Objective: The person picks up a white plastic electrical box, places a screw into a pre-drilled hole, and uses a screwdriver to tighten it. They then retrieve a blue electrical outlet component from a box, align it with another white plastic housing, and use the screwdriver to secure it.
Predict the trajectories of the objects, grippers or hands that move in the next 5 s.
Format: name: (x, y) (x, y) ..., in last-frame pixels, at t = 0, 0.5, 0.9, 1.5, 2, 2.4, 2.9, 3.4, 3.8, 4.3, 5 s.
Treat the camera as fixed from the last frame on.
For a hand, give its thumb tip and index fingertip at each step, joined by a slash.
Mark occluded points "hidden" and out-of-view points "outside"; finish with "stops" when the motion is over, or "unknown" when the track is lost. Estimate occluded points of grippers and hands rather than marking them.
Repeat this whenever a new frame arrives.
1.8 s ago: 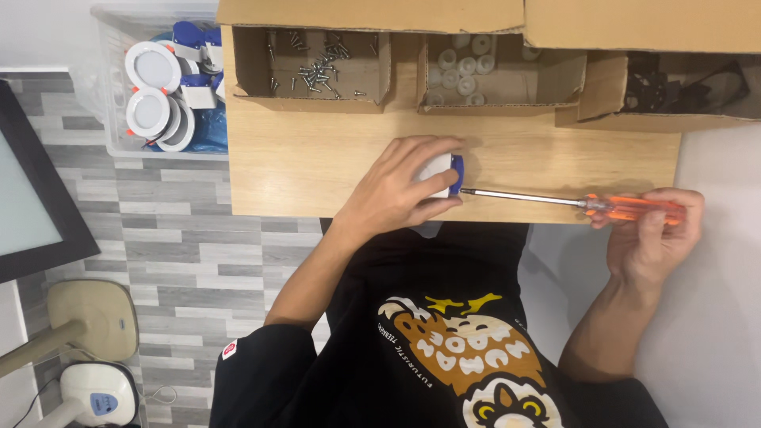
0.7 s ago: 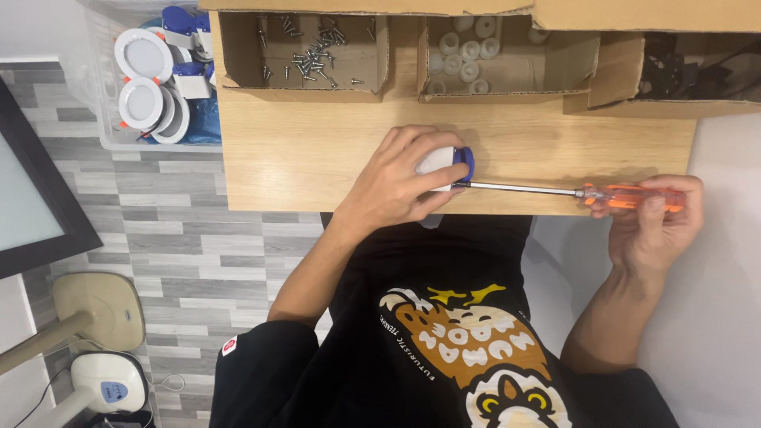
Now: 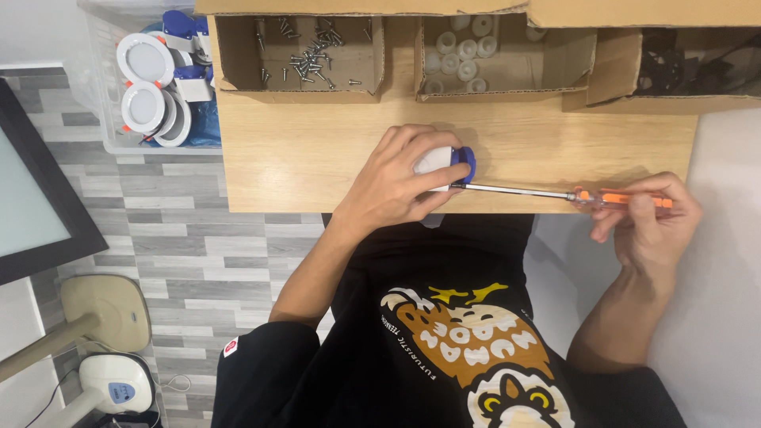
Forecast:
right hand: (636, 197)/(627, 197) (606, 219)/(629, 205) (620, 192)/(610, 198) (615, 219)/(624, 196) (605, 212)/(621, 204) (618, 196)/(613, 193) (617, 206)/(611, 188) (612, 217)/(626, 205) (626, 191)/(609, 193) (609, 218)/(631, 197) (607, 218)/(630, 202)

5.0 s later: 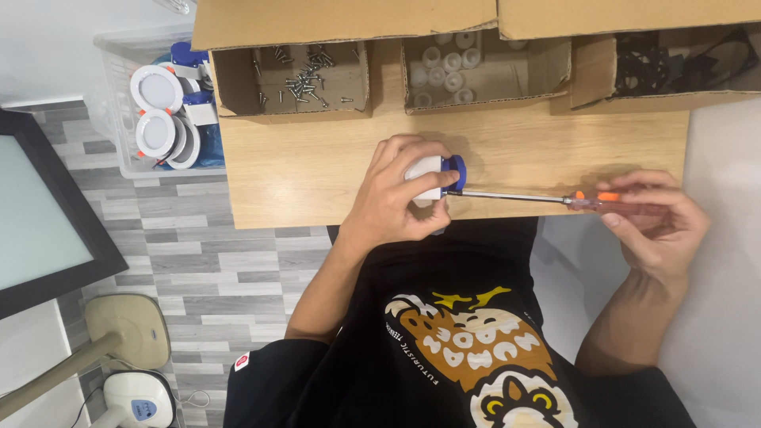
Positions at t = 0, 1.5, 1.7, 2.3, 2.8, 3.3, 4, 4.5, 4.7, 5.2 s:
orange-handled screwdriver: (561, 200) (558, 207) (559, 204) (562, 206) (581, 204) (605, 188) (594, 192) (581, 197) (578, 199) (572, 198)
left hand: (440, 196)/(453, 180) (442, 193)/(453, 180) (443, 193)/(452, 180) (453, 186)/(451, 175) (445, 178)/(436, 178) (322, 89)/(303, 95) (464, 194)/(448, 153) (466, 203)/(456, 176) stops
right hand: (604, 216)/(625, 200) (610, 221)/(621, 215) (606, 222)/(625, 224) (622, 238)/(638, 241) (654, 230)/(671, 241) (678, 217)/(703, 206) (684, 215)/(690, 194) (666, 211)/(672, 196) (659, 211)/(667, 198) (653, 207)/(655, 191)

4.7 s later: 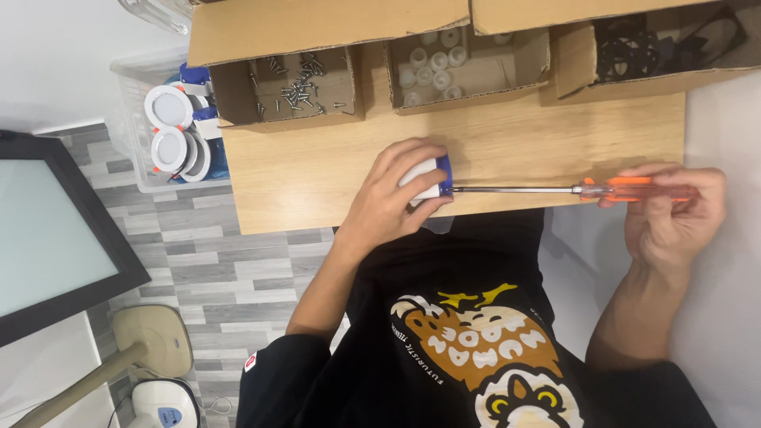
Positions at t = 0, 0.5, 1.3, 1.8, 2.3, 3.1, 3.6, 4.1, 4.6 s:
orange-handled screwdriver: (574, 189) (567, 188) (555, 197) (553, 200) (557, 199) (547, 209) (547, 212) (545, 212) (541, 215)
white plastic electrical housing: (420, 180) (419, 177) (418, 180) (418, 180) (419, 182) (414, 196) (412, 204) stops
blue and black electrical outlet: (445, 175) (445, 170) (448, 171) (448, 171) (449, 173) (443, 191) (440, 199) stops
left hand: (454, 197)/(445, 175) (452, 195)/(445, 177) (448, 196)/(450, 179) (444, 195)/(448, 181) (445, 195)/(450, 183) (437, 209)/(441, 204) (423, 219)/(435, 212) stops
right hand: (657, 197)/(665, 183) (649, 192)/(652, 177) (601, 214)/(618, 197) (612, 183)/(607, 185) (597, 219)/(619, 198) (607, 197)/(593, 197) (580, 236)/(604, 212) (586, 226)/(604, 214) (588, 213)/(596, 204)

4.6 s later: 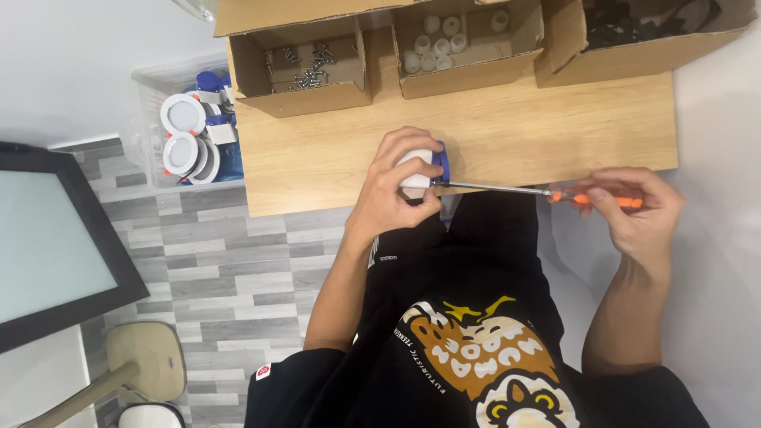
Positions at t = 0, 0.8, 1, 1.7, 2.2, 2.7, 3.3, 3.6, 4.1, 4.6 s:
orange-handled screwdriver: (542, 193) (538, 181) (537, 185) (548, 194) (571, 177) (551, 127) (541, 135) (532, 142) (531, 155) (532, 128)
white plastic electrical housing: (415, 171) (416, 169) (415, 170) (416, 171) (417, 165) (418, 165) (424, 168) (424, 159) (426, 163) (430, 157)
blue and black electrical outlet: (441, 164) (441, 161) (442, 162) (442, 164) (444, 163) (446, 165) (441, 168) (451, 158) (448, 161) (546, 156)
small metal screw: hidden (439, 184) (440, 181) (440, 179) (441, 163) (327, 65) hidden hidden hidden hidden
left hand: (428, 187)/(438, 178) (430, 184)/(439, 175) (430, 185)/(438, 176) (441, 182)/(439, 177) (439, 167)/(436, 166) (325, 67)/(318, 76) (456, 191)/(451, 146) (475, 197)/(469, 129) (478, 194)/(465, 125) (577, 199)/(589, 144)
right hand: (589, 186)/(595, 177) (594, 190)/(603, 182) (587, 199)/(607, 189) (605, 199)/(608, 193) (613, 170)/(617, 165) (572, 96)/(575, 92) (551, 111)/(555, 99) (533, 123)/(543, 93) (520, 137)/(525, 117) (548, 139)/(562, 106)

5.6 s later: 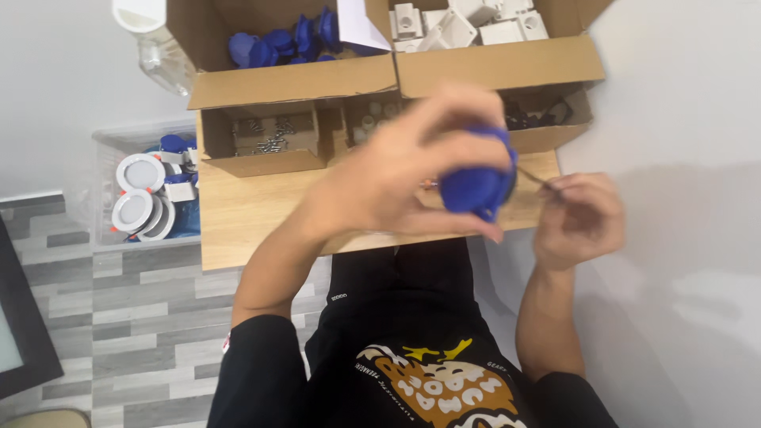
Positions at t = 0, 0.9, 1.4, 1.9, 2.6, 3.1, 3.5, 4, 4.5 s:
orange-handled screwdriver: (430, 184) (380, 177) (379, 156) (388, 113) (413, 3) (397, 17) (391, 13) (393, 33) (403, 43)
blue and black electrical outlet: (478, 176) outside outside outside outside outside outside outside (226, 2)
left hand: (499, 238)/(505, 165) outside outside outside outside outside outside outside outside
right hand: (556, 187)/(566, 195) (403, 186)/(402, 179) (452, 162)/(445, 158) unknown

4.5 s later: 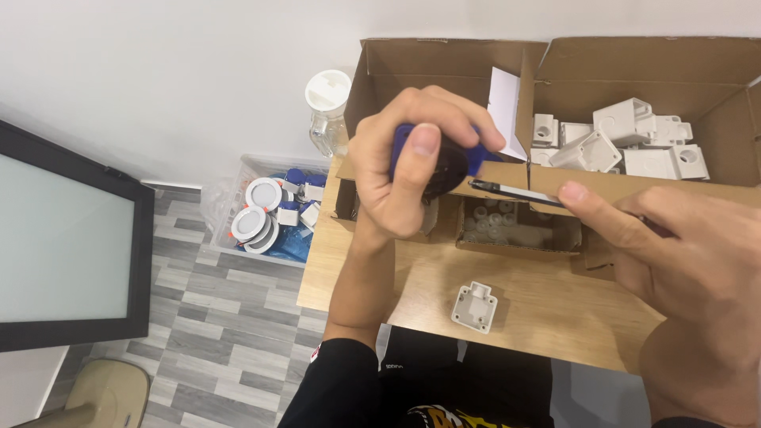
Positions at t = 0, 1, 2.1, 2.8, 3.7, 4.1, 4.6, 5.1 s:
orange-handled screwdriver: (577, 206) (573, 199) (554, 238) (566, 222) (613, 177) (715, 159) (697, 160) (684, 165)
blue and black electrical outlet: (440, 159) (446, 153) (431, 190) (441, 179) (370, 128) (351, 97) (362, 113) (380, 135)
left hand: (430, 127)/(469, 140) (454, 108)/(482, 146) (428, 164)/(470, 173) (444, 149)/(482, 162) (337, 165)/(369, 94) (348, 146)/(309, 60) (399, 161)/(313, 107) (383, 191)/(342, 102)
right hand: (665, 194)/(577, 192) (613, 188)/(551, 189) (634, 214)/(553, 220) (595, 205)/(564, 203) (631, 193)/(615, 158) (726, 173)/(706, 138) (711, 174)/(696, 137) (694, 180)/(680, 141)

